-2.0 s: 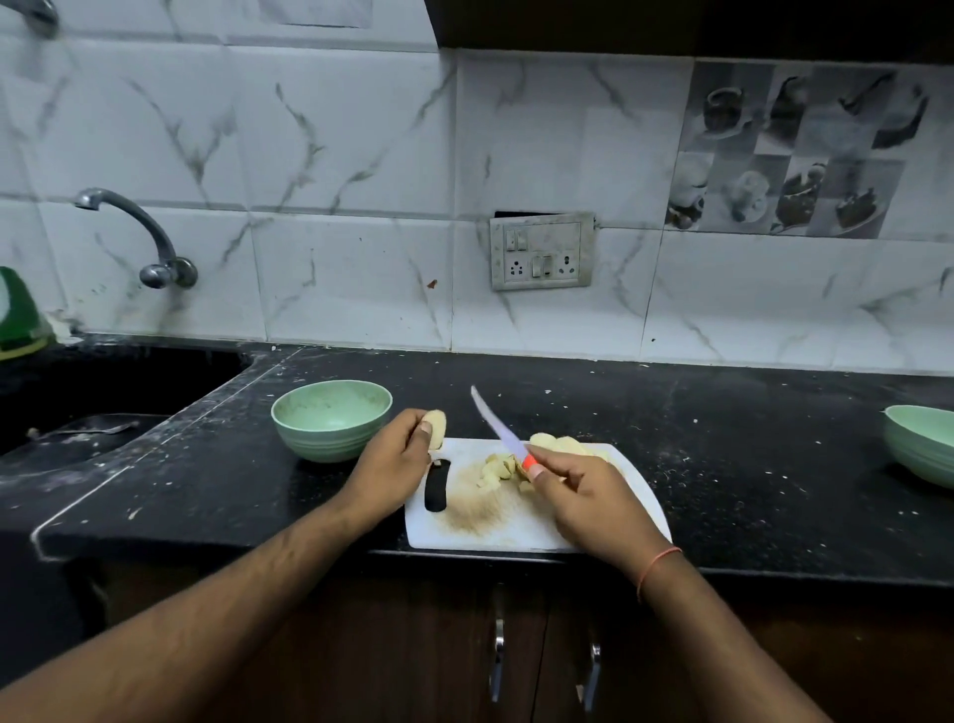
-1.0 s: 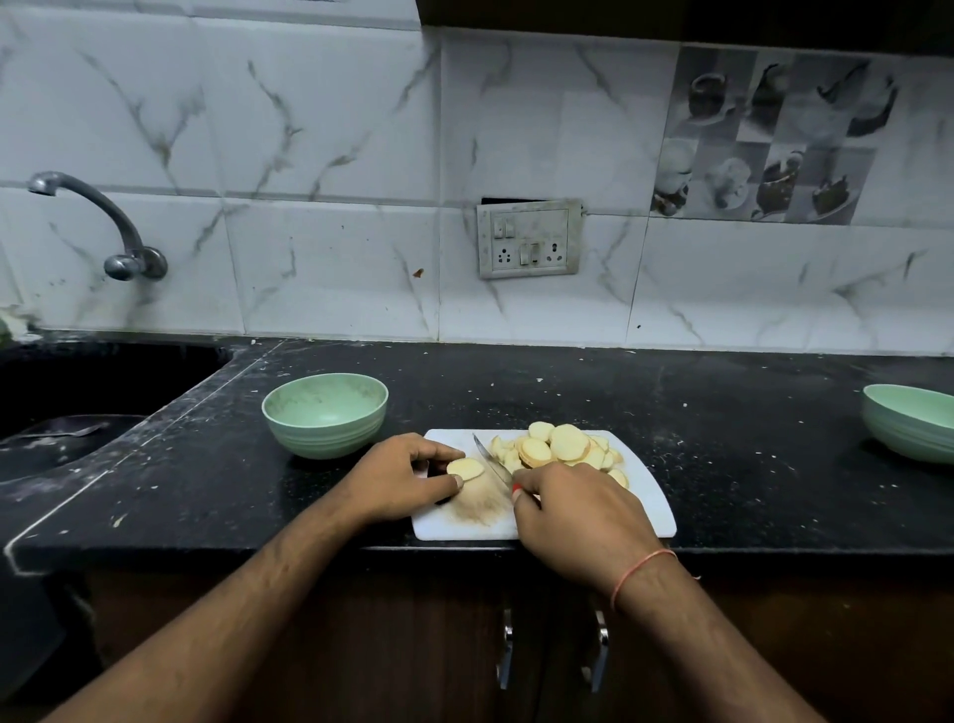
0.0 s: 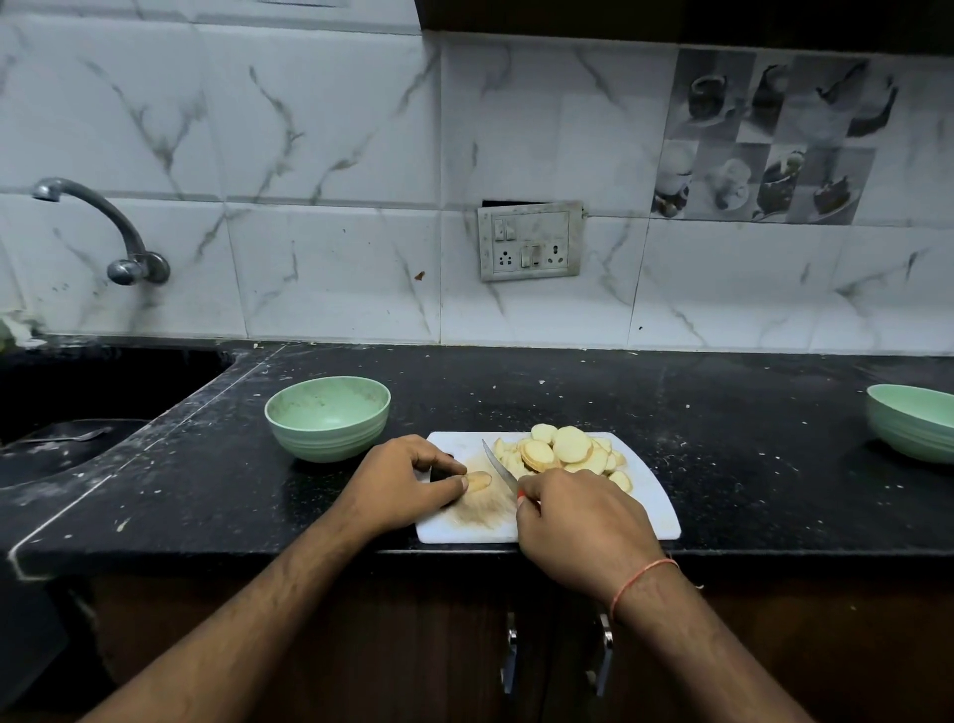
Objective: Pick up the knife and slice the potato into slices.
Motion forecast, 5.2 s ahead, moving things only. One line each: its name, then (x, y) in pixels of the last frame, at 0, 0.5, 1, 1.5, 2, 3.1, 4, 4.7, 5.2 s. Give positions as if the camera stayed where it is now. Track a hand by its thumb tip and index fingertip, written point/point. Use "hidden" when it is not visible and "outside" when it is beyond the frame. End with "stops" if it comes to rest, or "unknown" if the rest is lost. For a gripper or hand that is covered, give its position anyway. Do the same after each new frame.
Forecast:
knife with red handle: (510, 479) (491, 476) (490, 479) (480, 475) (508, 513) (517, 488) (507, 491) (489, 491) (477, 479)
right hand: (529, 493)/(524, 507) (506, 492)/(504, 497) (503, 492)/(505, 495) (498, 490)/(495, 487) (530, 527)/(530, 526) (535, 502)/(528, 501) (519, 501)/(516, 495) (500, 519)/(498, 502) (487, 497)/(488, 493)

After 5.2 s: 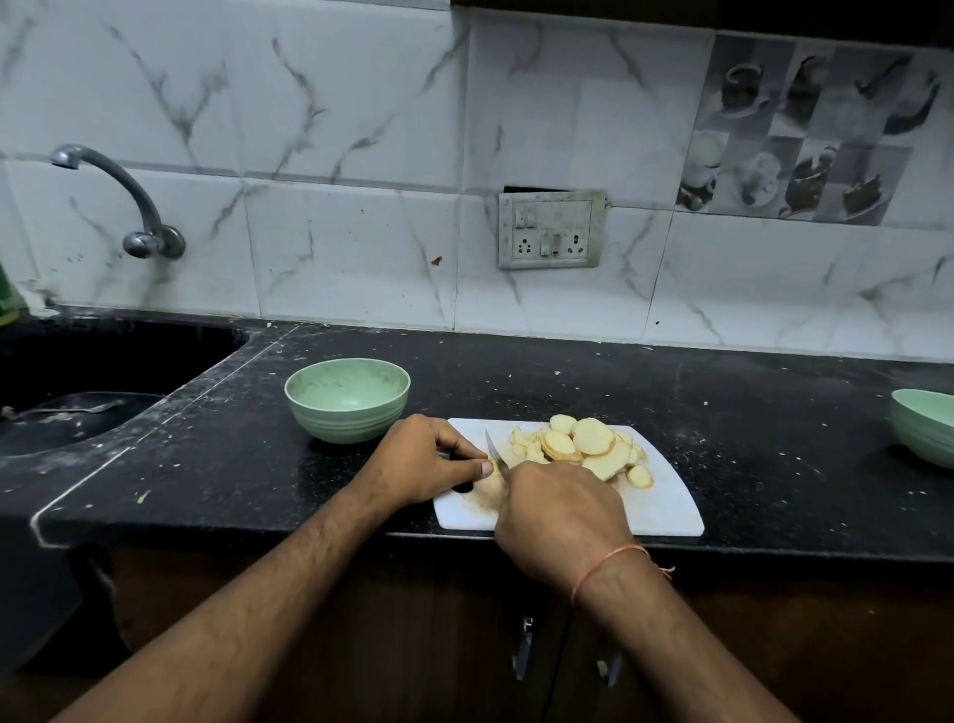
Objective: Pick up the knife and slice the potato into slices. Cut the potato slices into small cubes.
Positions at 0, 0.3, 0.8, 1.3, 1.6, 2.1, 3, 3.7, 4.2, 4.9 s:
knife with red handle: (501, 467) (504, 486) (490, 470) (500, 489) (538, 448) (584, 415) (611, 406) stops
small round potato slice: (492, 468) (503, 468) (498, 466) (496, 468) (501, 467) (521, 456) hidden hidden hidden hidden
left hand: (489, 470)/(487, 463) (492, 468)/(487, 462) (477, 468)/(475, 468) (477, 469)/(475, 471) (481, 467)/(479, 468) (512, 447)/(514, 444) (540, 438)/(545, 412) (568, 457)/(577, 437) (565, 416)/(575, 422) (562, 397)/(550, 402)
right hand: (512, 485)/(510, 481) (515, 517)/(511, 497) (503, 490)/(502, 489) (517, 517)/(516, 503) (562, 466)/(538, 445) (610, 437)/(586, 417) (630, 421)/(609, 407) stops

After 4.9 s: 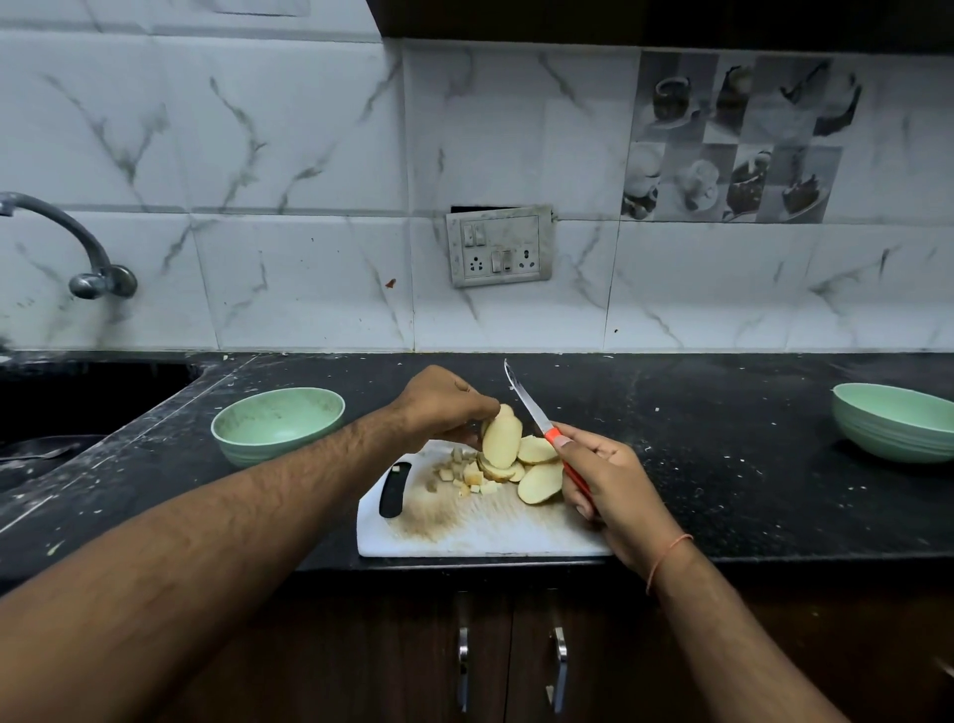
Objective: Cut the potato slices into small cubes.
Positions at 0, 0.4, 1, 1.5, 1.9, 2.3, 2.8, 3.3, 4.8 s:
knife with red handle: (541, 420) (536, 423) (532, 422) (518, 432) (474, 468) (461, 494) (455, 487) (452, 481) (419, 466)
oval potato slice: (502, 437) (495, 418) (466, 378) (414, 414) (410, 432) (414, 461) (416, 476) stops
left hand: (494, 414)/(485, 420) (482, 401)/(478, 401) (452, 375)/(451, 380) (396, 412)/(400, 401) (390, 430)/(397, 417) (395, 449)/(404, 439) (421, 485)/(417, 448) (425, 491)/(420, 439) (420, 495)/(415, 442)
right hand: (557, 434)/(540, 423) (552, 436)/(535, 424) (550, 437)/(533, 422) (535, 444)/(517, 431) (491, 483)/(469, 470) (478, 512)/(485, 518) (473, 502)/(470, 509) (468, 494)/(468, 510) (425, 505)/(427, 492)

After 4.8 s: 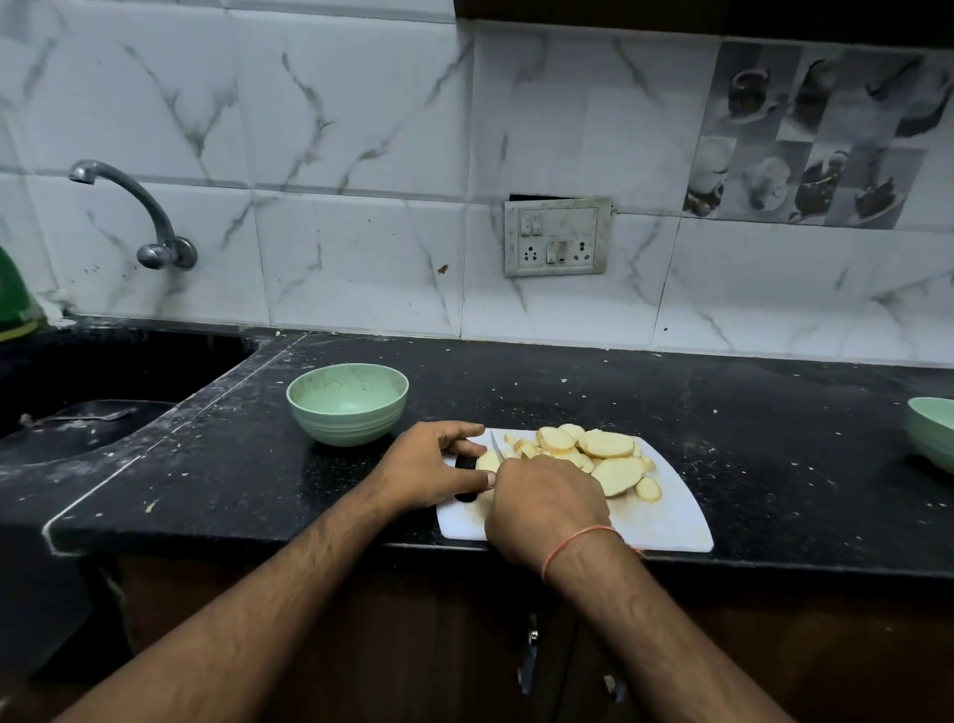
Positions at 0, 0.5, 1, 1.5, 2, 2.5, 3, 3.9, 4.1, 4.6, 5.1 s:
knife with red handle: (499, 452) (515, 492) (500, 459) (497, 457) (491, 457) (511, 501) (495, 472) (525, 509) (552, 495) (552, 499) (544, 492)
right hand: (508, 491)/(505, 478) (527, 528)/(522, 511) (511, 484)/(510, 481) (510, 481)/(509, 480) (500, 491)/(493, 482) (528, 525)/(527, 521) (509, 500)/(508, 494) (543, 530)/(545, 533) (573, 518)/(571, 523) (575, 519)/(567, 510) (565, 504)/(554, 498)

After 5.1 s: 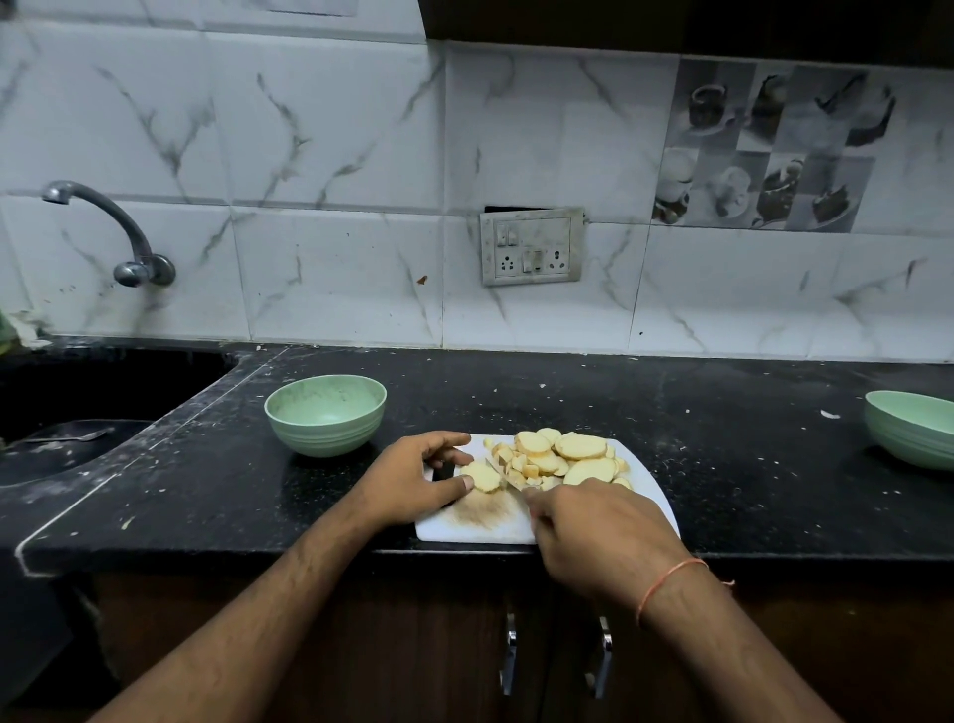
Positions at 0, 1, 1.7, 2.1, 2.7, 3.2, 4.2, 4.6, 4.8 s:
knife with red handle: (517, 493) (535, 484) (521, 490) (514, 484) (494, 478) (498, 479) (501, 503) (494, 482) (489, 482)
left hand: (470, 485)/(468, 438) (484, 484)/(488, 460) (487, 483)/(488, 456) (484, 484)/(479, 462) (484, 484)/(477, 465) (477, 484)/(474, 467) (480, 489)/(473, 468) (472, 493)/(473, 462) (470, 490)/(466, 467)
right hand: (536, 504)/(527, 499) (553, 499)/(555, 485) (536, 502)/(537, 500) (527, 497)/(531, 502) (502, 507)/(501, 505) (519, 495)/(517, 502) (518, 520)/(519, 517) (515, 499)/(512, 512) (507, 497)/(506, 505)

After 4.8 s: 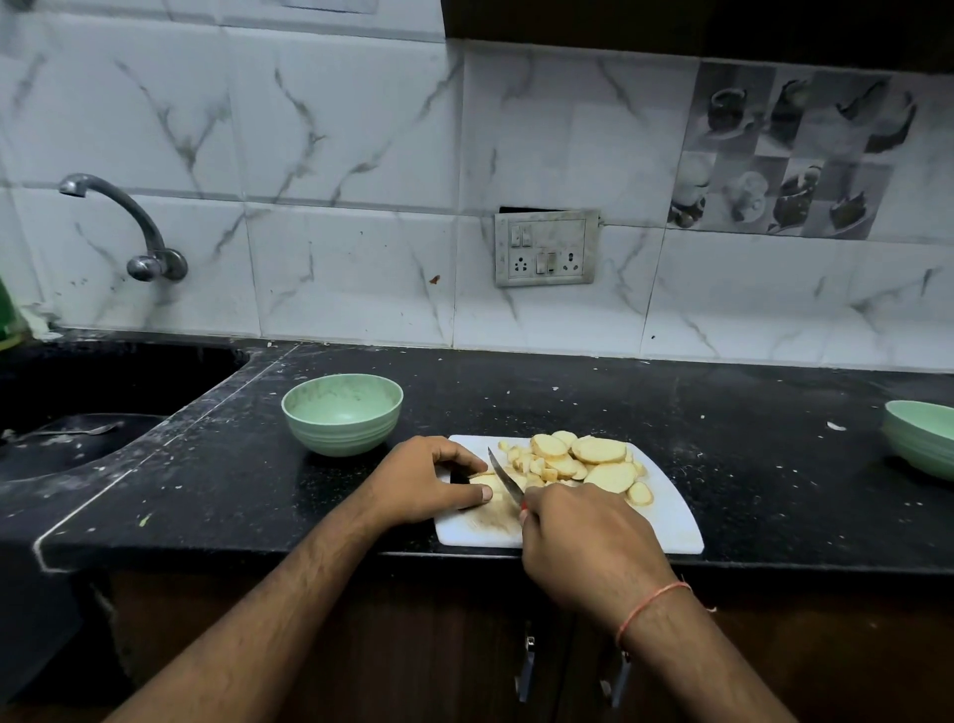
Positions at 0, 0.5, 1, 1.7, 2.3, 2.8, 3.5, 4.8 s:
knife with red handle: (511, 486) (496, 483) (520, 490) (494, 486) (494, 483) (493, 495) (547, 453) (601, 424)
oval potato slice: (487, 484) (490, 483) (498, 485) (502, 480) (504, 481) stops
left hand: (489, 494)/(484, 470) (487, 491)/(485, 474) (493, 490)/(487, 471) (484, 487)/(485, 474) (487, 487)/(484, 475) (486, 486)/(484, 475) (487, 475)/(497, 468) (536, 396)/(536, 423)
right hand: (531, 502)/(529, 510) (511, 518)/(507, 503) (542, 508)/(539, 511) (506, 514)/(504, 502) (505, 520)/(501, 504) (502, 549)/(502, 523) (570, 474)/(548, 449) (624, 447)/(601, 428)

